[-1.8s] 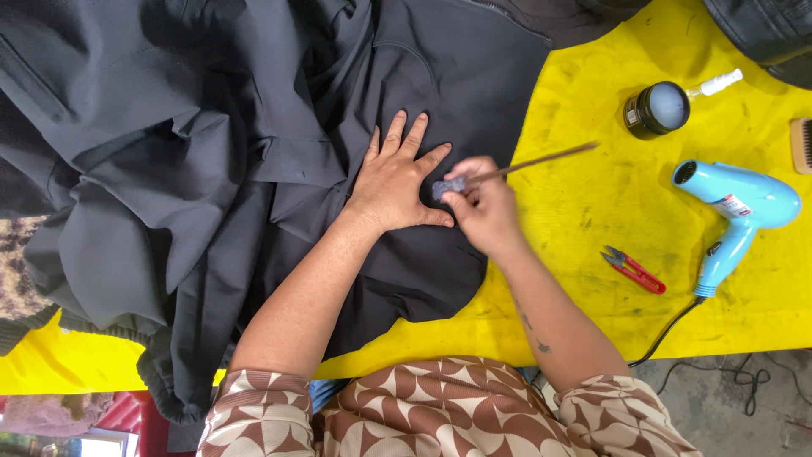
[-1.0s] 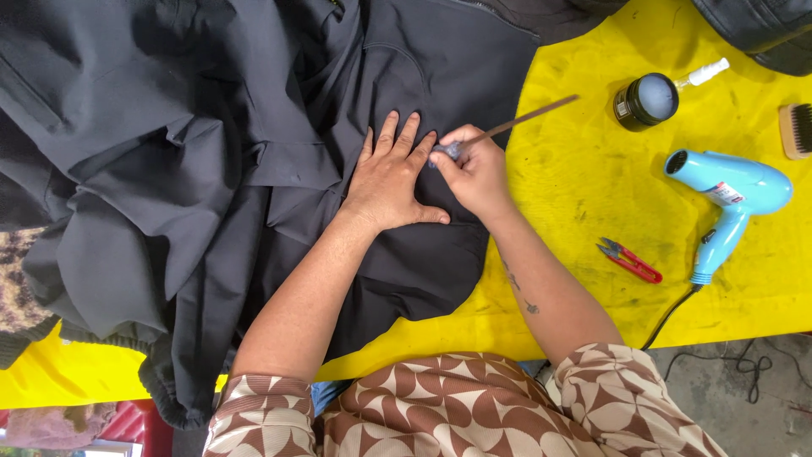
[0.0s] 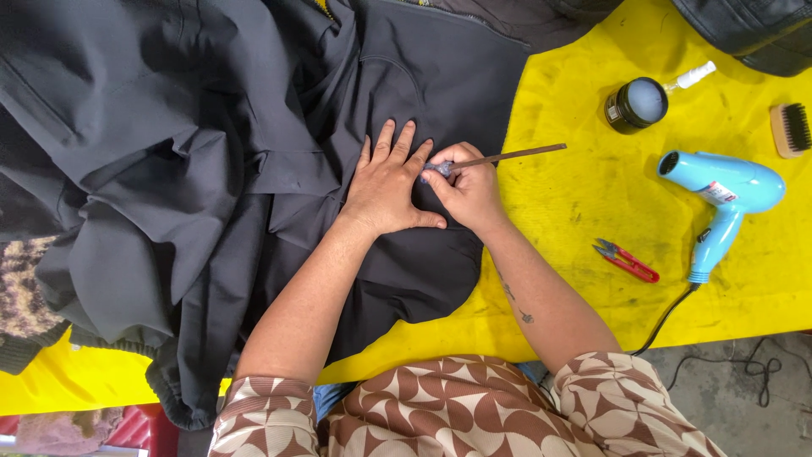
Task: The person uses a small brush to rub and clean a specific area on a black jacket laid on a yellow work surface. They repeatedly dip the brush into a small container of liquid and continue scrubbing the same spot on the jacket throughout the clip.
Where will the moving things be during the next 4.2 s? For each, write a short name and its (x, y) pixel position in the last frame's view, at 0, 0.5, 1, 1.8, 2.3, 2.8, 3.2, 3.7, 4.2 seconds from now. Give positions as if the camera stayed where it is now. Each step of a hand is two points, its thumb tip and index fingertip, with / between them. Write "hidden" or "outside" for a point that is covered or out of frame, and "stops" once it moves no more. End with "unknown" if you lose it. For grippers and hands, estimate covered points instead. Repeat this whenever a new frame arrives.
thin wooden brush with blue cloth tip: (494, 159) (492, 160) (490, 159) (480, 179) (485, 175) (486, 172) (486, 173) (484, 173) (471, 176)

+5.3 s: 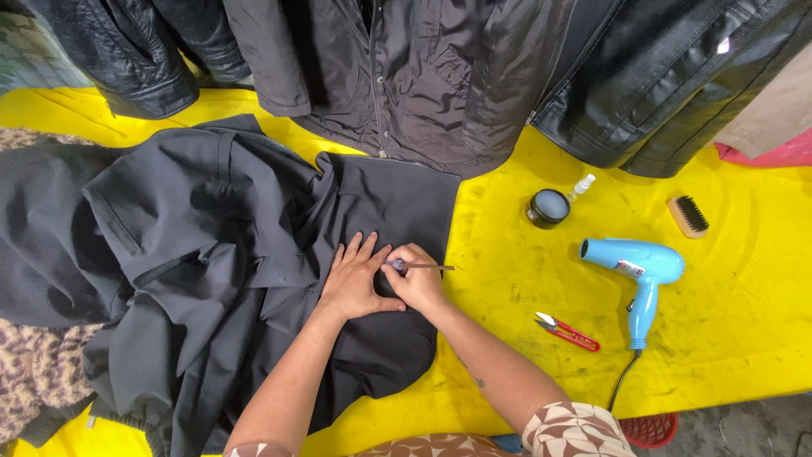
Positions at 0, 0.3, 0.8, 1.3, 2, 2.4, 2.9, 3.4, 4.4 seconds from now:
thin wooden brush with blue cloth tip: (421, 265) (424, 265) (421, 267) (421, 265) (421, 260) (422, 262) (427, 269) (427, 267) (437, 273)
right hand: (384, 266)/(390, 261) (386, 265)/(391, 260) (383, 266)/(390, 263) (383, 265)/(390, 260) (383, 263)/(390, 259) (386, 259)/(391, 254) (387, 277)/(392, 273) (387, 287)/(390, 281) (392, 272)/(398, 267)

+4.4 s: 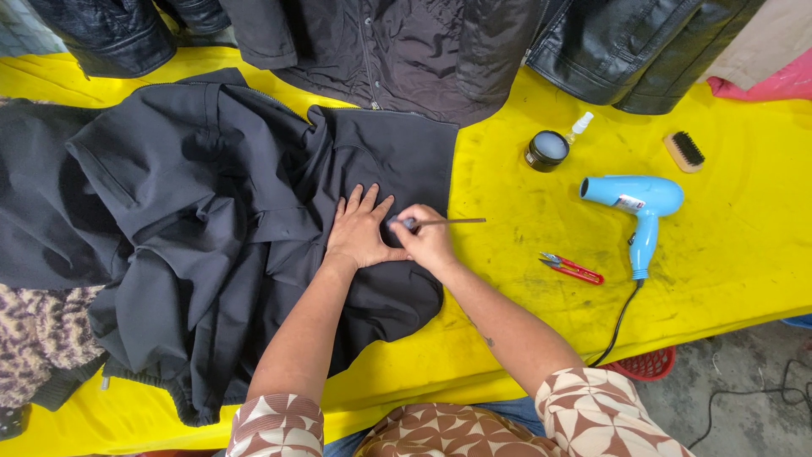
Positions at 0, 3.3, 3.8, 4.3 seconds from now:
thin wooden brush with blue cloth tip: (438, 222) (477, 212) (476, 209) (470, 213)
right hand: (393, 224)/(399, 219) (423, 208)/(429, 204) (423, 207)/(427, 202) (411, 214)/(415, 211)

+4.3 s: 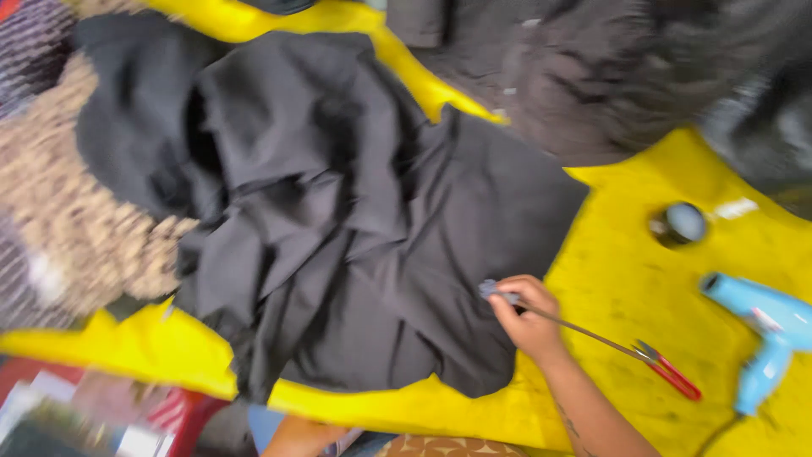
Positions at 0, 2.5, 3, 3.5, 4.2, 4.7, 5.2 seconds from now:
thin wooden brush with blue cloth tip: (565, 324) (528, 320) (534, 296) (529, 306) (549, 297) (494, 352) (479, 351)
right hand: (493, 294)/(498, 293) (460, 311)/(465, 305) (468, 284)/(472, 276) (473, 277)/(477, 272) (481, 278)/(487, 270) (455, 317)/(457, 313) (442, 314)/(440, 310)

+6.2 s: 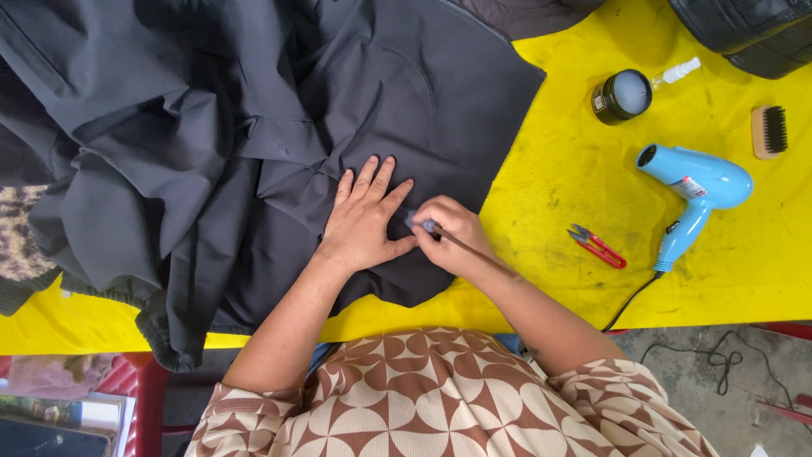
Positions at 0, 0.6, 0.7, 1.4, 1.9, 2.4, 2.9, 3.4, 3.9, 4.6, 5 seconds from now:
thin wooden brush with blue cloth tip: (466, 248) (735, 94) (721, 77) (691, 71) (670, 69) (683, 64) (745, 93) (527, 136) (496, 151) (512, 155) (517, 154)
black fabric zip jacket: (233, 140) (233, 140) (233, 140) (233, 140) (233, 140) (233, 140) (233, 140) (233, 140) (256, 133) (254, 164) (255, 170)
left hand: (414, 243)/(409, 184) (423, 237)/(413, 182) (423, 236)/(413, 182) (425, 241)/(413, 187) (425, 241)/(412, 189) (423, 243)/(411, 189) (421, 241)/(410, 190) (413, 221)/(403, 197) (438, 258)/(437, 220) (463, 266)/(459, 232) (317, 252)/(273, 195)
right hand: (415, 223)/(415, 221) (668, 87)/(675, 75) (651, 84)/(667, 70) (643, 89)/(646, 73) (632, 93)/(633, 79) (635, 99)/(634, 84) (653, 91)/(661, 75) (526, 141)/(501, 158) (513, 145)/(496, 176) (477, 159)/(472, 167) (486, 153)/(473, 165)

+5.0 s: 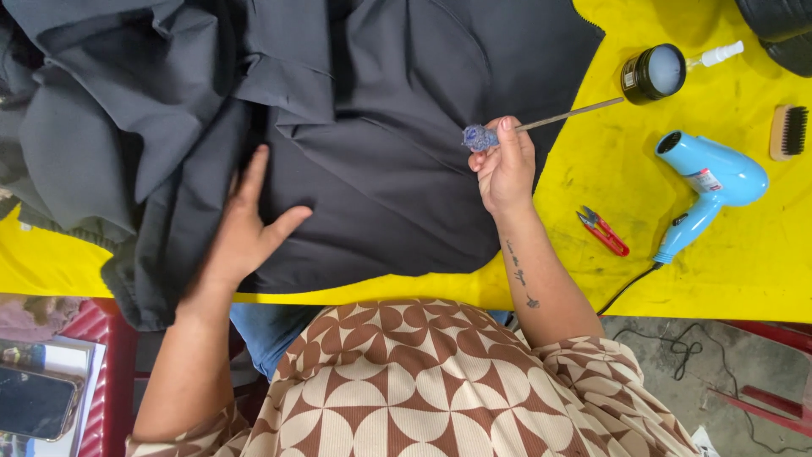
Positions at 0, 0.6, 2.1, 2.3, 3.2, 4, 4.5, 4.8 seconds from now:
thin wooden brush with blue cloth tip: (544, 122) (550, 122) (563, 144) (518, 131) (457, 136) (534, 159) (434, 193) (458, 153)
black fabric zip jacket: (241, 108) (228, 108) (244, 104) (214, 100) (215, 116) stops
left hand: (309, 210)/(261, 138) (253, 211)/(241, 208) (399, 178)/(399, 105) (349, 163)/(354, 77) (396, 215)/(380, 135) (390, 212)/(384, 156) (390, 213)/(380, 157) (391, 213)/(378, 146)
right hand: (509, 117)/(492, 130) (507, 120)/(492, 131) (530, 138)/(512, 148) (441, 134)/(444, 136) (400, 156)/(418, 164) (451, 150)/(460, 143) (392, 166)/(385, 159) (406, 167)/(400, 155)

